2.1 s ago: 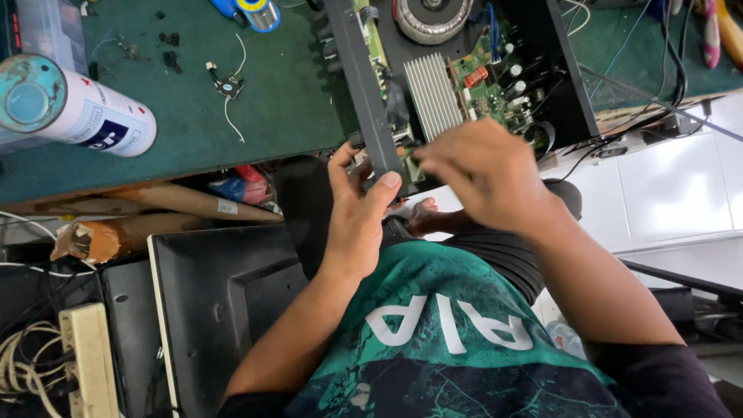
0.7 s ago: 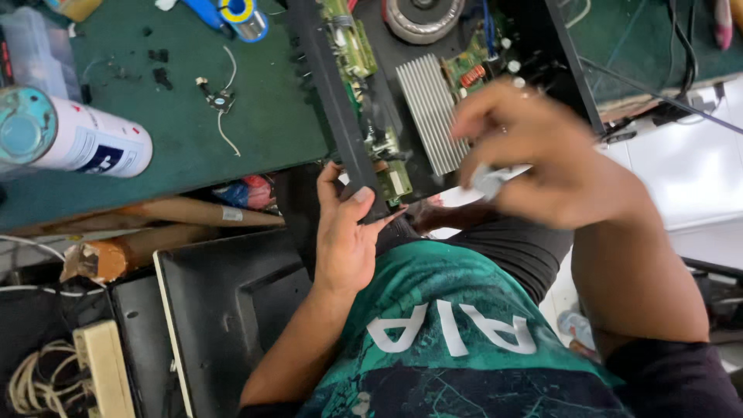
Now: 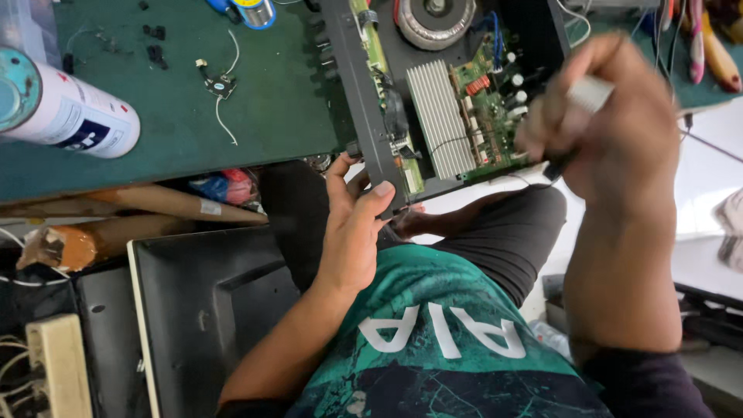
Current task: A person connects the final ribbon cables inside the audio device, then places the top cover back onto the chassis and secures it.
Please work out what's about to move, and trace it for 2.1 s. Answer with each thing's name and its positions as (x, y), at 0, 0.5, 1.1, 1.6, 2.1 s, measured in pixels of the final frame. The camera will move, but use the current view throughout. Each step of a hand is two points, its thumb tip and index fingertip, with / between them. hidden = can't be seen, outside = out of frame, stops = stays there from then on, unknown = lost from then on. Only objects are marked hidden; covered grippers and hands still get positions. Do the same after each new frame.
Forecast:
black ribbon cable with white connector: (557, 163) (534, 181) (495, 188) (497, 155) (487, 164)
left hand: (381, 194)/(360, 161) (382, 192)/(359, 159) (387, 194)/(335, 151) (390, 158)/(414, 98) (404, 124)/(413, 64)
right hand: (566, 112)/(567, 92) (419, 212)/(421, 196) (443, 192)/(437, 186) (471, 172)/(465, 149) (436, 192)/(434, 169)

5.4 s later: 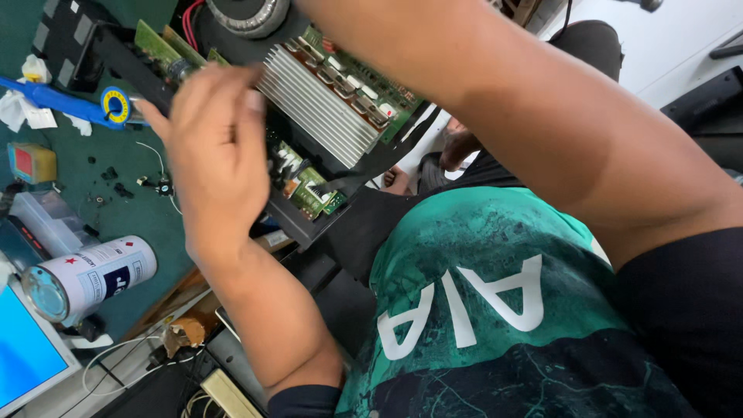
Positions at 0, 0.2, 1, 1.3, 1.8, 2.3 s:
open black audio amplifier chassis: (290, 87) (284, 87) (287, 84) (268, 100) outside outside
left hand: (246, 104)/(258, 81) (275, 107)/(288, 100) (392, 253)/(310, 206) (351, 220)/(317, 250) (82, 200)/outside outside

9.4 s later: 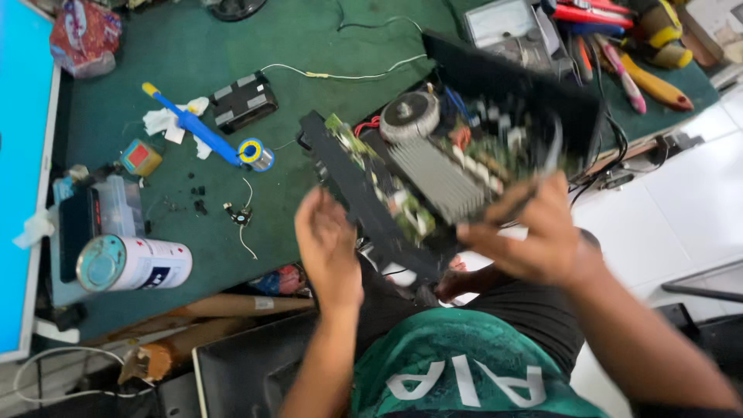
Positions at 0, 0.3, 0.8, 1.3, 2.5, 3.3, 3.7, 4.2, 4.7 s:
open black audio amplifier chassis: (447, 157) (429, 200) (413, 215) (431, 211) (350, 89) (288, 79) (246, 68) (237, 37) (255, 47)
left hand: (352, 229)/(322, 196) (379, 289)/(370, 260) (370, 311)/(352, 278) (382, 276)/(380, 263) (332, 206)/(304, 175) (221, 144)/(144, 53) (220, 172)/(156, 64) (224, 145)/(174, 50) (235, 151)/(177, 52)
right hand: (467, 247)/(463, 235) (455, 295)/(457, 296) (615, 277)/(599, 295) (449, 130)/(454, 114) (418, 92)/outside (344, 39)/outside (296, 68)/(262, 26) (214, 47)/(209, 19) (228, 40)/(226, 25)

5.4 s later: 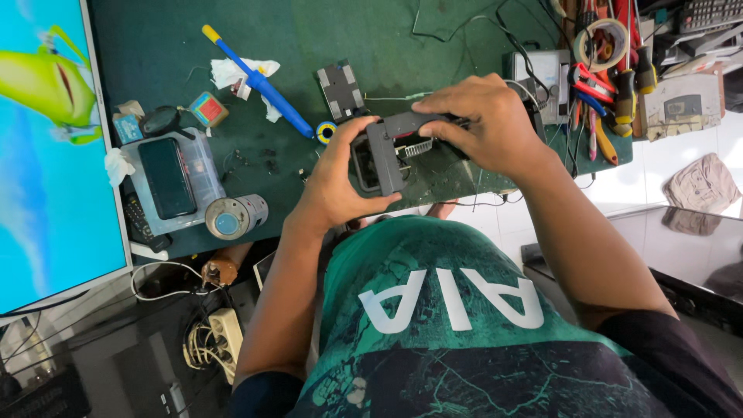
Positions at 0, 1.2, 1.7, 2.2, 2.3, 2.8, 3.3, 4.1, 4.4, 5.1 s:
open black audio amplifier chassis: (435, 145) (444, 138) (437, 118) (426, 101) (428, 100) (436, 117) (430, 137) (441, 140) stops

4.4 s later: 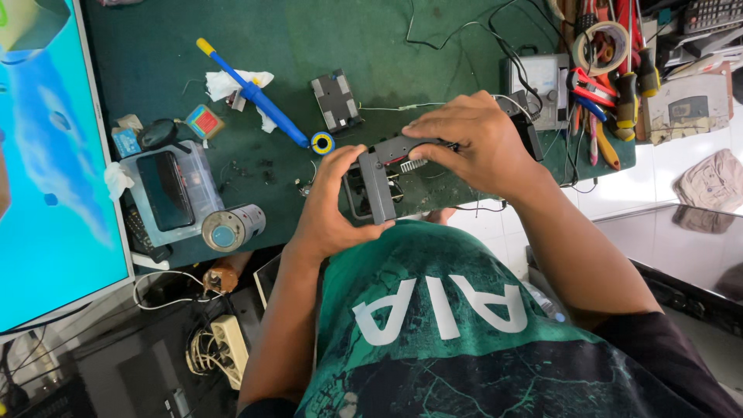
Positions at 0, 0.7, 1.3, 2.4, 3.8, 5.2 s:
open black audio amplifier chassis: (430, 163) (427, 160) (430, 159) (433, 159) (422, 172) (437, 107)
left hand: (394, 231)/(360, 154) (395, 225)/(355, 149) (406, 218)/(367, 148) (414, 214)/(378, 144) (410, 233)/(372, 161) (400, 171)/(368, 108)
right hand: (408, 162)/(412, 143) (405, 159)/(407, 142) (407, 161)/(409, 143) (416, 156)/(417, 139) (408, 181)/(405, 150) (423, 106)/(420, 75)

